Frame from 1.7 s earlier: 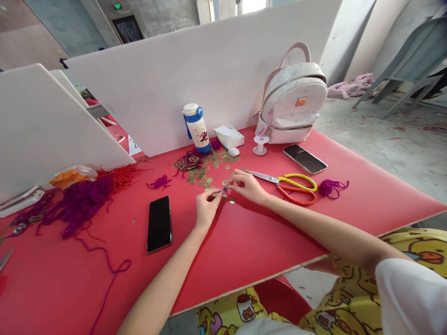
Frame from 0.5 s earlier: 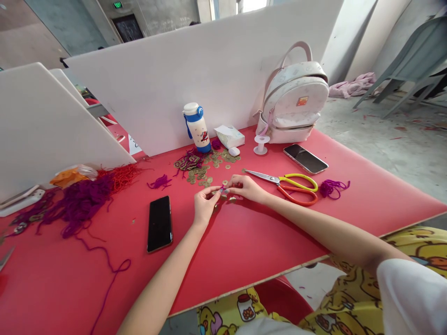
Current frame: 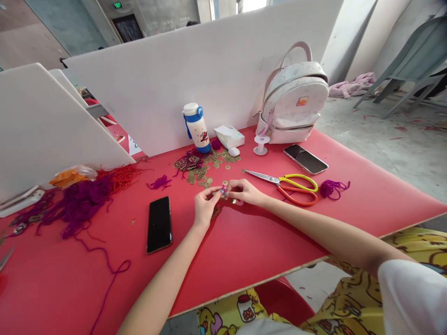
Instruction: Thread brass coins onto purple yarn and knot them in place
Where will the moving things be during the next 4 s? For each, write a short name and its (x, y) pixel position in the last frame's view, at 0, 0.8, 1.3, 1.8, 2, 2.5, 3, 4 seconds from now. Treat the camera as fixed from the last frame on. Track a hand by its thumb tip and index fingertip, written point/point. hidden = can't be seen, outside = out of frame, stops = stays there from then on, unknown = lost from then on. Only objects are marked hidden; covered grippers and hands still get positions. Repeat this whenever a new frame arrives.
brass coin charm on purple yarn: (224, 192) (226, 193) (228, 193) (227, 194) (227, 194) (223, 193) (226, 193) (229, 218)
left hand: (222, 190)/(222, 188) (226, 192)/(226, 192) (228, 194)/(226, 193) (226, 194)/(224, 188) (227, 195)/(228, 191) (222, 190)/(223, 199) (225, 192)/(227, 201) (220, 245)/(228, 227)
right hand: (225, 195)/(229, 197) (226, 187)/(232, 194) (226, 187)/(233, 195) (228, 184)/(235, 192) (229, 183)/(234, 190) (222, 199)/(228, 196) (224, 188)/(230, 197) (299, 190)/(294, 181)

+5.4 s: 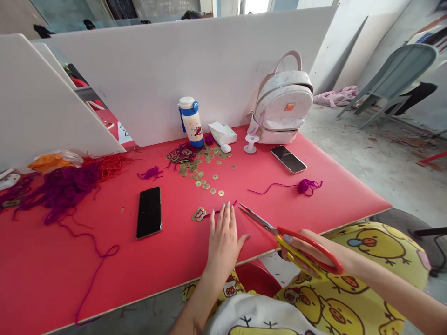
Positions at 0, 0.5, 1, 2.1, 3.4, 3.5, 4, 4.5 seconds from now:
scissors with red and yellow handles: hidden hidden (278, 226) (274, 201) (283, 192) stops
loose brass coins: (201, 170) (201, 170) (201, 170) (201, 170) (201, 166) (201, 165) (202, 165) (203, 159)
left hand: (245, 231)/(236, 207) (243, 234)/(236, 210) (238, 233)/(233, 213) (197, 166)/(202, 162) (212, 196)/(216, 178) (216, 204)/(222, 187) (229, 205)/(235, 188) (210, 177)/(218, 168)

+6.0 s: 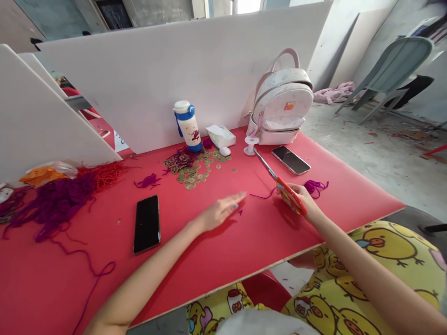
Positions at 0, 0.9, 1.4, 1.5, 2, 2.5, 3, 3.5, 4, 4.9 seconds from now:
scissors with red and yellow handles: (281, 183) (256, 169) (256, 169) (256, 169) (254, 171) (254, 169) (256, 161) (257, 165) stops
long strand of purple yarn: (314, 188) (314, 188) (314, 188) (314, 188) (314, 188) (314, 188) (314, 188) (314, 188) (264, 212) (221, 234)
left hand: (237, 205)/(246, 194) (237, 212)/(255, 213) (229, 206)/(229, 193) (247, 214)/(247, 201) (329, 306)/(320, 299) (243, 199)/(258, 185) (231, 198)/(238, 185) (241, 208)/(247, 195) (253, 227)/(253, 203) (73, 299)/(85, 297)
right hand: (277, 191)/(279, 195) (255, 174)/(262, 178) (254, 174)/(261, 177) (253, 175)/(260, 177) (254, 177)/(263, 179) (254, 177)/(264, 179) (261, 167)/(262, 158) (287, 168)/(287, 165) (257, 210)/(256, 214) (260, 200)/(261, 196)

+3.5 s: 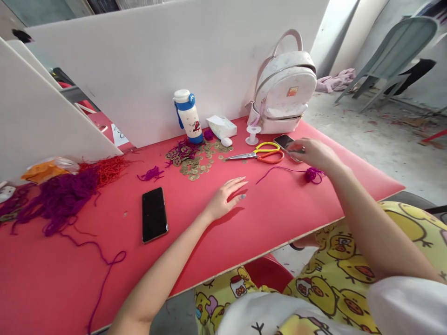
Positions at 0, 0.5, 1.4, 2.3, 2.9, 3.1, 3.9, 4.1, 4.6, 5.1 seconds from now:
long strand of purple yarn: (312, 174) (269, 198) (229, 223) (240, 212) (254, 205) (263, 205) (245, 224) (255, 260) (272, 201) (251, 194)
left hand: (244, 195)/(250, 182) (257, 212)/(256, 189) (88, 283)/(100, 282) (91, 288)/(103, 264) (225, 230)/(227, 235) (199, 239)/(203, 248) unknown
right hand: (289, 155)/(288, 153) (261, 196)/(260, 200) (264, 186)/(264, 182) (279, 179)/(275, 175) (268, 184)/(267, 185) (289, 172)/(287, 171) (400, 157)/(400, 157) (354, 156)/(347, 153) (241, 220)/(227, 179) (272, 160)/(272, 173)

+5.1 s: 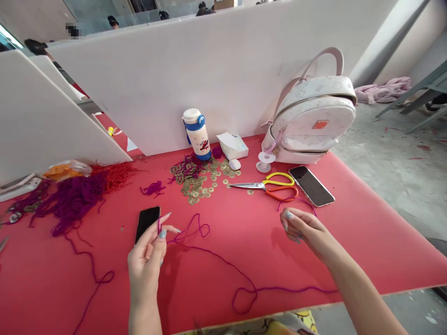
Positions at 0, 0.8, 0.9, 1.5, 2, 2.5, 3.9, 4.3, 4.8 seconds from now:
long strand of purple yarn: (244, 290) (188, 297) outside (229, 307) (233, 306) (213, 311) (241, 265) (249, 257) (254, 261)
left hand: (166, 231)/(167, 216) (127, 312)/(139, 276) (141, 313)/(157, 279) (95, 285)/(121, 270) (154, 289)/(152, 261) (167, 268)/(175, 270) (148, 268)/(139, 250) (248, 298)/(239, 257) (257, 296)/(248, 255)
right hand: (283, 215)/(281, 228) (216, 317)/(209, 274) outside/(187, 291) (272, 258)/(278, 268) (248, 264)/(248, 273) (214, 290)/(211, 278) (254, 240)/(251, 242) stops

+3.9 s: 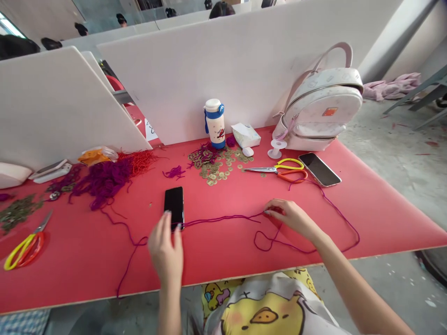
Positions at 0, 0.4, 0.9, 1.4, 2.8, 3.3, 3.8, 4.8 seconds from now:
scissors with red and yellow handles: (280, 169) (280, 169) (280, 169) (280, 169) hidden hidden (304, 203) (320, 195)
long strand of purple yarn: (258, 226) (263, 225) (268, 228) (273, 226) (267, 231) (266, 233) (269, 234) (269, 234)
left hand: (180, 227)/(173, 212) (264, 255)/(255, 223) (272, 253)/(263, 222) (268, 248)/(260, 215) (248, 214)/(250, 215) (248, 215)/(250, 215) (249, 214)/(250, 213) (256, 207)/(255, 204)
right hand: (268, 210)/(265, 212) (267, 209)/(264, 211) (266, 209)/(264, 211) (272, 206)/(266, 200) unknown

